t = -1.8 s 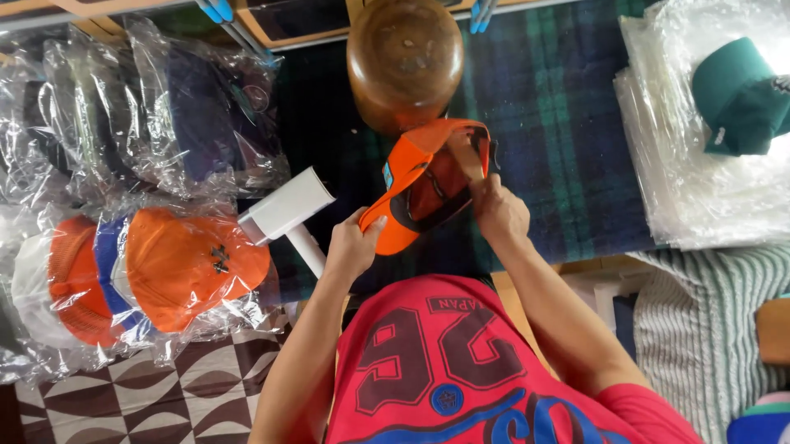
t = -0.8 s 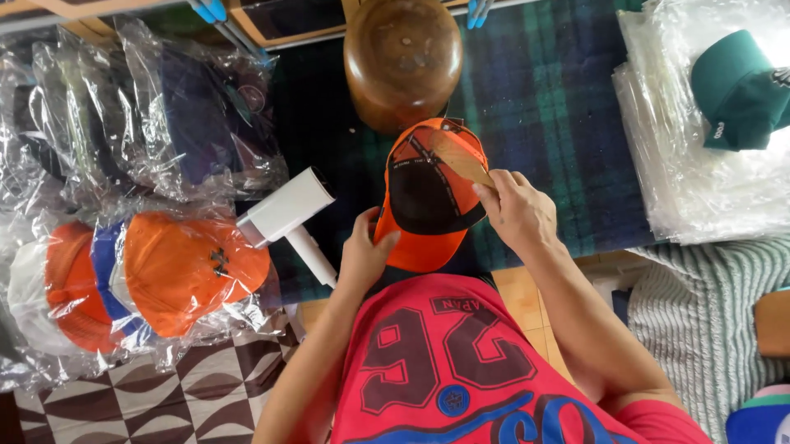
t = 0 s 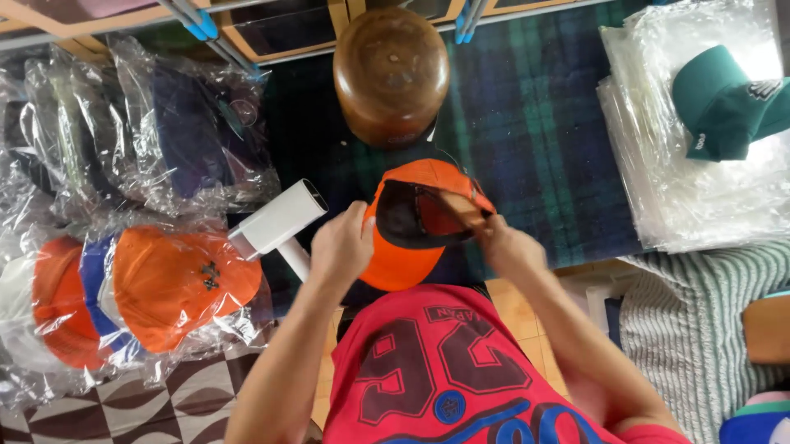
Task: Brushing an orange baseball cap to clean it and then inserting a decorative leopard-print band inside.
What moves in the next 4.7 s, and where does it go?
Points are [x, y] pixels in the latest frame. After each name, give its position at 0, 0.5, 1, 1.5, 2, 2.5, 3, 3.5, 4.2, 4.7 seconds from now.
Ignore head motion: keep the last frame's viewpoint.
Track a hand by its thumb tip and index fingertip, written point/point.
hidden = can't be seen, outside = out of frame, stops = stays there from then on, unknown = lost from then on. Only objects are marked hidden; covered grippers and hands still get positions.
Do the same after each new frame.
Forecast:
orange baseball cap with black lining: [417, 220] [420, 224] [426, 188] [436, 184] [431, 178] [439, 177] [443, 173] [437, 175] stops
wooden cleaning brush: [467, 211] [454, 142] [508, 123] [454, 198] [406, 230] [430, 212] [453, 211] [463, 189] [438, 201] [440, 241]
left hand: [372, 220]/[365, 211] [420, 170]/[420, 174] [392, 176]/[385, 157] [441, 153]/[450, 136] [433, 144]/[443, 126] [434, 141]/[441, 122] [437, 142]/[443, 122] [421, 161]/[420, 145] [425, 157]/[432, 141] [423, 158]/[430, 141]
right hand: [489, 235]/[494, 233] [437, 187]/[454, 180] [482, 165]/[489, 168] [469, 217]/[469, 189] [418, 247]/[412, 226] [445, 234]/[443, 209] [474, 242]/[470, 213] [481, 215]/[478, 185] [448, 226]/[452, 201] [461, 269]/[460, 248]

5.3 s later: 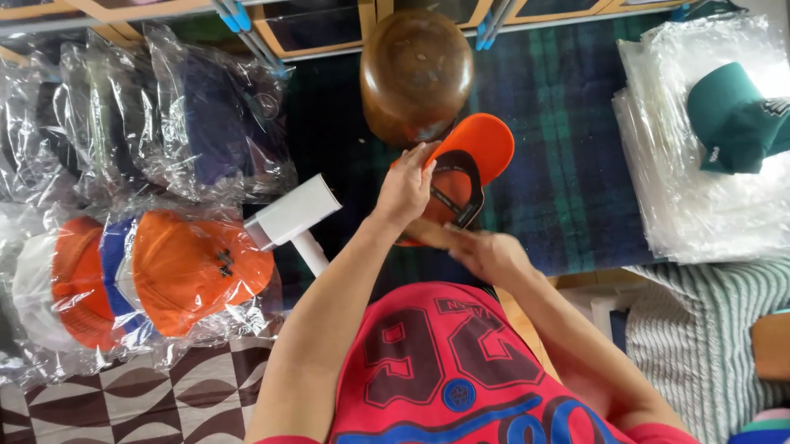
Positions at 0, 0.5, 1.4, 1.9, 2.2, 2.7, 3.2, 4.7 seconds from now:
orange baseball cap with black lining: [454, 176] [456, 174] [463, 170] [467, 169] [467, 167] [464, 174] [465, 176] [462, 167]
wooden cleaning brush: [436, 236] [442, 215] [462, 217] [462, 204] [449, 207] [441, 242] [480, 175] [484, 205]
left hand: [434, 161]/[442, 143] [435, 153]/[443, 137] [448, 147]/[450, 134] [453, 138]/[452, 133] [453, 136]/[452, 131] [453, 137]/[451, 135] [459, 146]/[466, 133] [444, 144]/[446, 126]
right hand: [453, 255]/[452, 238] [458, 232]/[448, 217] [475, 244]/[475, 217] [473, 227]/[471, 204] [464, 220]/[470, 210] [456, 258]/[462, 250] [492, 198]/[496, 188] [493, 231]/[501, 223]

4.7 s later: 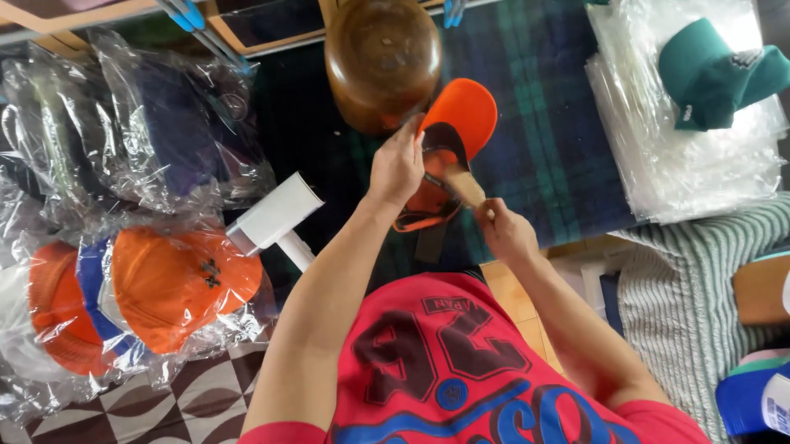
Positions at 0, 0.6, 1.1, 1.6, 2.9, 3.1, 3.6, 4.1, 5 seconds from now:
orange baseball cap with black lining: [442, 154] [440, 161] [425, 185] [430, 185] [437, 183] [443, 173] [454, 175] [442, 172] [435, 170]
wooden cleaning brush: [468, 190] [458, 222] [505, 120] [480, 135] [453, 172] [419, 191] [476, 159] [422, 179] [415, 189]
left hand: [421, 132]/[422, 114] [399, 142]/[398, 127] [388, 228]/[368, 220] [407, 221]/[393, 212] [406, 228]/[394, 226] [414, 225]/[398, 220] [408, 222]/[397, 218] [403, 219]/[391, 214] [404, 221]/[392, 211]
right hand: [479, 216]/[487, 206] [465, 248]/[480, 241] [501, 155]/[519, 156] [479, 169]/[497, 180] [463, 205]/[466, 199] [429, 217]/[431, 203] [482, 180]/[490, 179] [432, 205]/[436, 198] [428, 213]/[429, 201]

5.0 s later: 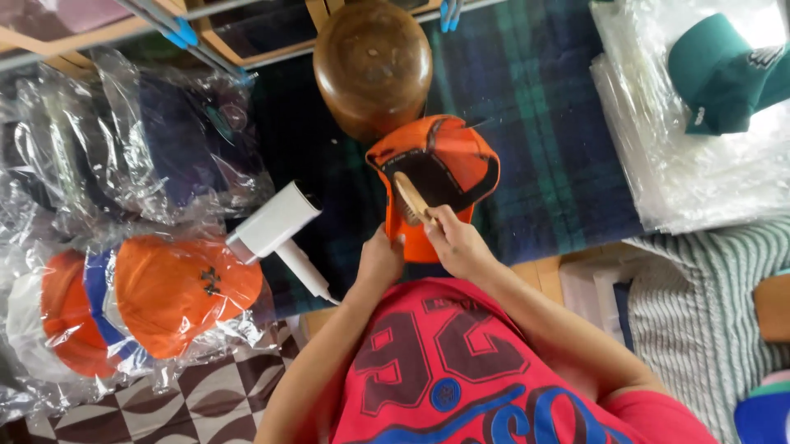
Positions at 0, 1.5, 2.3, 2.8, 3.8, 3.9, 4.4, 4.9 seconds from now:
orange baseball cap with black lining: [433, 183] [423, 191] [425, 183] [430, 188] [430, 190] [426, 186] [422, 196] [437, 186]
wooden cleaning brush: [413, 201] [457, 188] [441, 193] [478, 176] [469, 172] [430, 198] [490, 193] [497, 170]
left hand: [401, 234]/[391, 224] [392, 218]/[384, 205] [393, 215]/[390, 200] [392, 215]/[390, 202] [390, 219]/[385, 207] [394, 219]/[389, 207] [383, 213]/[374, 201] [388, 220]/[381, 216]
right hand: [426, 226]/[428, 213] [471, 211]/[461, 196] [453, 214]/[463, 214] [483, 202]/[496, 202] [471, 195]/[487, 196] [443, 214]/[448, 215] [511, 219]/[519, 223] [506, 196]/[526, 201]

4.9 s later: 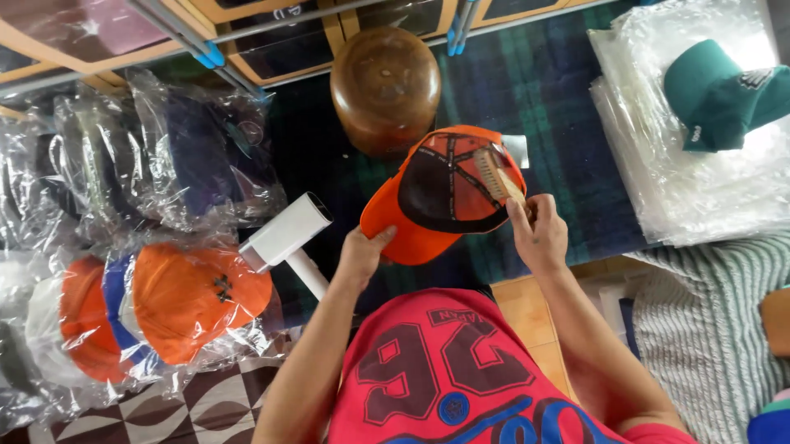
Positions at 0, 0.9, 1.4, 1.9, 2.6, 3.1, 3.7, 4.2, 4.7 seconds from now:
orange baseball cap with black lining: [442, 194] [456, 183] [451, 184] [464, 222] [452, 209] [454, 219] [445, 225] [414, 198] [433, 223]
wooden cleaning brush: [500, 178] [469, 227] [460, 230] [475, 196] [432, 147] [428, 174] [489, 141] [520, 167] [473, 164]
left hand: [395, 227]/[388, 223] [423, 233]/[412, 224] [423, 247]/[418, 233] [410, 247]/[408, 230] [425, 238]/[413, 210] [424, 247]/[415, 223] [410, 246]/[400, 226] [375, 241]/[359, 226] [391, 234]/[379, 223]
right hand: [509, 202]/[529, 208] [490, 261]/[497, 258] [481, 268]/[497, 263] [507, 237]/[520, 226] [468, 186]/[482, 179] [459, 204]/[472, 204] [495, 177]/[508, 187] [521, 183]/[530, 180] [473, 199]/[471, 182]

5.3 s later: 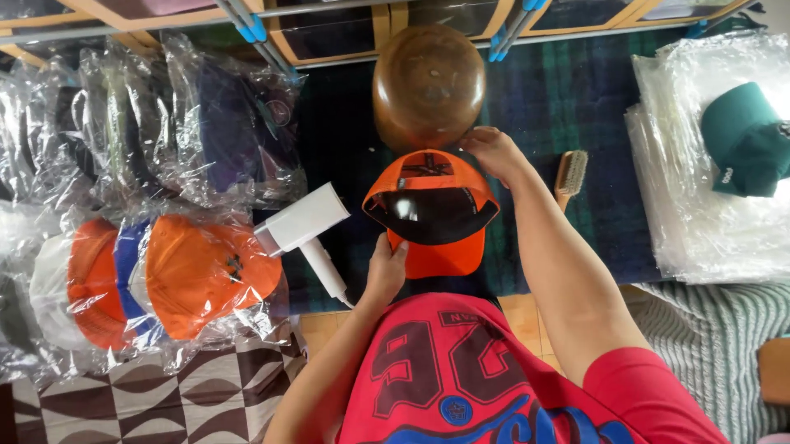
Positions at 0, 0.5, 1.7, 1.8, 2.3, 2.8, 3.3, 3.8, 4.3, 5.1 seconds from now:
orange baseball cap with black lining: [431, 212] [430, 212] [436, 206] [436, 206] [428, 209] [442, 212] [448, 211] [435, 209] stops
leopard-print band: hidden [521, 103] [448, 261] [449, 264] [456, 213] [458, 210] stops
left hand: [404, 240]/[390, 229] [399, 238]/[366, 214] [406, 233]/[411, 226] [421, 230]/[427, 224] [403, 233]/[387, 200] [409, 216]/[412, 218] [429, 188]/[434, 197] [417, 181]/[421, 191] stops
right hand: [462, 137]/[454, 143] [556, 167]/[550, 154] [453, 253]/[449, 203] [448, 239]/[440, 226] [463, 220]/[456, 226] [463, 230]/[487, 193] [484, 209]/[474, 204] [421, 253]/[418, 224] [411, 242]/[414, 230] [406, 230]/[406, 226]

